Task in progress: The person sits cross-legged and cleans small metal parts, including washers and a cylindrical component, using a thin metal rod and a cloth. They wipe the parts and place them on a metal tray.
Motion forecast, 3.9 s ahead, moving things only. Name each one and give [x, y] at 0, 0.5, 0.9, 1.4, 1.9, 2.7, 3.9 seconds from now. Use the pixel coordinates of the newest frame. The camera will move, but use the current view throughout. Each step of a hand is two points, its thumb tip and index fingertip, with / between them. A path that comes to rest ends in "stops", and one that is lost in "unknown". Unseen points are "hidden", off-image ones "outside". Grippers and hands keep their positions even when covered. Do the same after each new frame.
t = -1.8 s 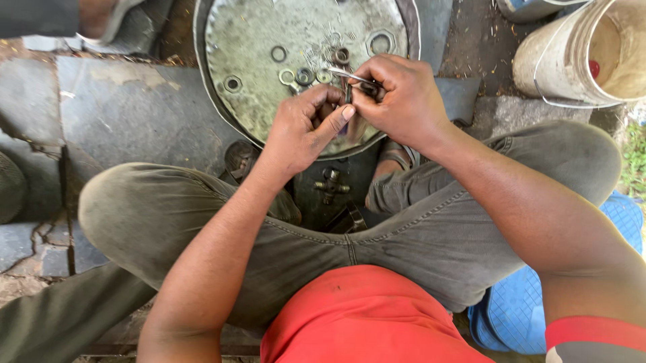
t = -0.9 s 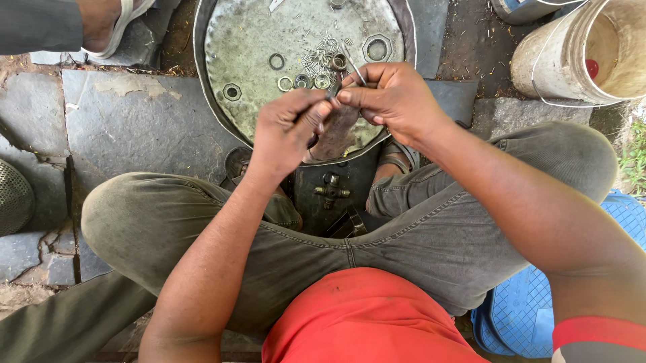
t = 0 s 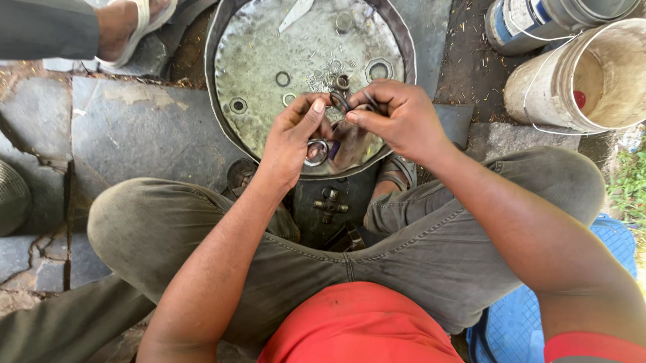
thin metal rod: [371, 102] [340, 122] [371, 100] [345, 148] [400, 83] [304, 196] [341, 163]
purple and tan striped cloth: [350, 144] [342, 144] [336, 143] [324, 149] [305, 168] stops
dark ring seal: [339, 102] [335, 102] [318, 95] [307, 95] [285, 85] [267, 83] [285, 88]
shiny metal ring: [315, 152] [340, 138] [327, 115] [315, 118] [310, 118] [303, 109] [306, 123]
left hand: [319, 102]/[333, 105] [331, 110]/[342, 99] [328, 119]/[322, 82] [314, 121]/[307, 74] [263, 85]/[300, 73] [242, 77]/[278, 76] [273, 81]/[301, 83]
right hand: [350, 117]/[351, 105] [349, 126]/[341, 110] [357, 118]/[363, 101] [342, 160]/[343, 149] [414, 68]/[403, 70] [317, 226]/[308, 213] [358, 182]/[337, 169]

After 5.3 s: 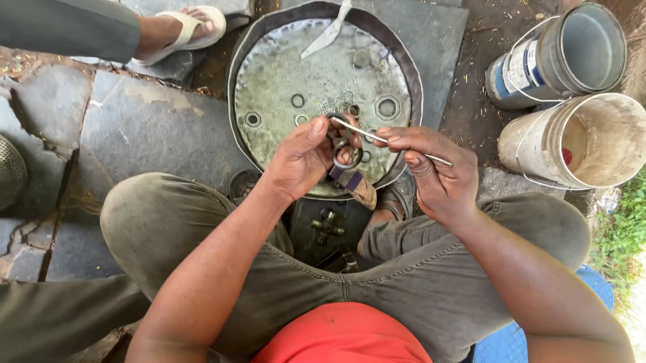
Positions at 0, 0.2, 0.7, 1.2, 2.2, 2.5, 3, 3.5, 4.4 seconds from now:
thin metal rod: [391, 142] [391, 140] [384, 143] [404, 146] [396, 178] [384, 176] [379, 179] [385, 176] [394, 172]
dark ring seal: [335, 124] [333, 130] [328, 143] [341, 153] [340, 150] [339, 148] [339, 147] [340, 148] [347, 153]
left hand: [319, 115]/[351, 121] [310, 112]/[340, 129] [319, 116]/[321, 155] [341, 133]/[347, 165] [338, 132]/[344, 159] [334, 130]/[344, 160] [333, 128]/[340, 158] [335, 127]/[341, 158] [340, 130]/[351, 162]
right hand: [405, 154]/[393, 141] [409, 154]/[390, 141] [412, 146]/[387, 140] [398, 148]/[384, 153] [367, 178]/[369, 168] [368, 176]/[367, 167] [369, 180]/[361, 167] [368, 175]/[370, 170] [374, 168]/[369, 159]

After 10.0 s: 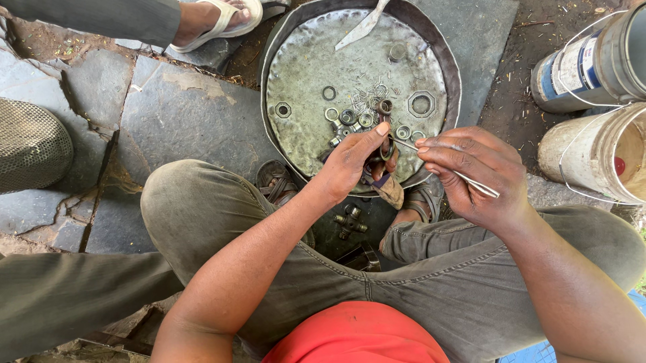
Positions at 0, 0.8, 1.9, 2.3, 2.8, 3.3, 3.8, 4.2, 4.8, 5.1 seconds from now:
thin metal rod: [445, 166] [448, 168] [463, 157] [453, 161] [450, 167] [460, 154] [463, 152] [466, 154] [458, 156] [459, 150]
right hand: [423, 160]/[422, 150] [425, 164]/[425, 158] [440, 155]/[437, 148] [430, 160]/[429, 149] [426, 164]/[426, 151] [436, 154]/[431, 147] [437, 160]/[433, 149] [439, 162]/[433, 150] [438, 159]/[430, 148] [444, 155]/[432, 145]

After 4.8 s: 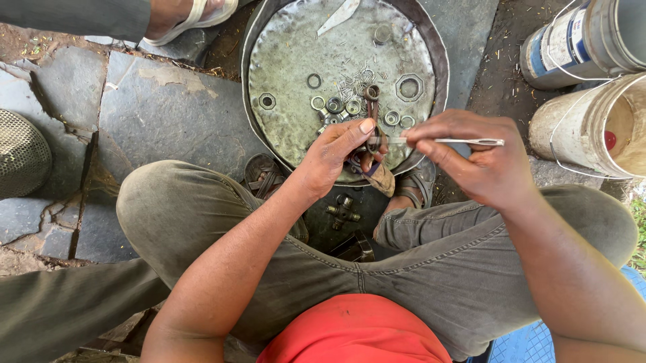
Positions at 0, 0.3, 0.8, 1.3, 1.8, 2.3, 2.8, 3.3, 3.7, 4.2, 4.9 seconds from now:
thin metal rod: [442, 140] [444, 134] [449, 127] [442, 132] [439, 142] [449, 123] [404, 137] [422, 115] [419, 116] stops
dark ring seal: [373, 139] [374, 139] [373, 137] [373, 139] [375, 138] [374, 137] [384, 135] [394, 131] [392, 132] [391, 138] [391, 139]
left hand: [366, 122]/[381, 146] [366, 122]/[379, 145] [364, 121]/[379, 145] [365, 120]/[379, 144] [367, 121]/[379, 149] [366, 122]/[381, 145] [387, 144]/[382, 136] [375, 133]/[379, 133] [376, 135]/[382, 136] [377, 138]/[383, 141] [377, 137]/[382, 134]
right hand: [423, 145]/[414, 134] [429, 140]/[416, 130] [432, 135]/[419, 127] [429, 136]/[417, 130] [422, 145]/[410, 135] [437, 127]/[425, 124] [390, 161]/[394, 144] [406, 137]/[400, 129] [404, 137]/[398, 126] [401, 139]/[395, 123] [402, 144]/[404, 137]

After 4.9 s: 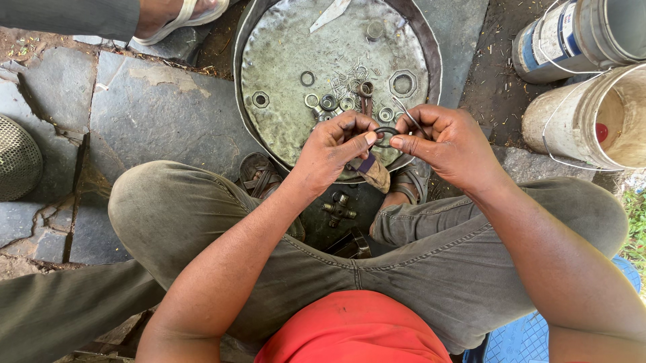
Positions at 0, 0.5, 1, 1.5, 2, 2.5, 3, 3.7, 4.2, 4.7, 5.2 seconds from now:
thin metal rod: [410, 117] [425, 105] [411, 116] [416, 100] [401, 102] [403, 104] [472, 109] [447, 146] [428, 154] [425, 156] [412, 154]
dark ring seal: [386, 137] [397, 121] [404, 132] hidden hidden hidden hidden hidden hidden hidden hidden
shiny metal ring: hidden hidden hidden hidden [372, 124] [373, 125] [364, 115] [360, 117] [362, 116] [357, 115] [357, 119]
left hand: [372, 136]/[377, 133] [358, 124]/[364, 119] [329, 118]/[333, 85] [339, 112]/[339, 82] [358, 127]/[365, 96] [378, 150]/[380, 107] [362, 123]/[372, 93] [350, 117]/[374, 96] [361, 129]/[369, 93] [353, 121]/[366, 93] [337, 110]/[371, 107]
right hand: [396, 142]/[398, 135] [407, 134]/[410, 125] [411, 137]/[417, 127] [401, 120]/[406, 107] [391, 126]/[387, 117] [395, 120]/[389, 117] [471, 106]/[457, 107] [444, 151]/[436, 141] [419, 160]/[417, 149] [415, 162]/[412, 151] [405, 162]/[402, 152]

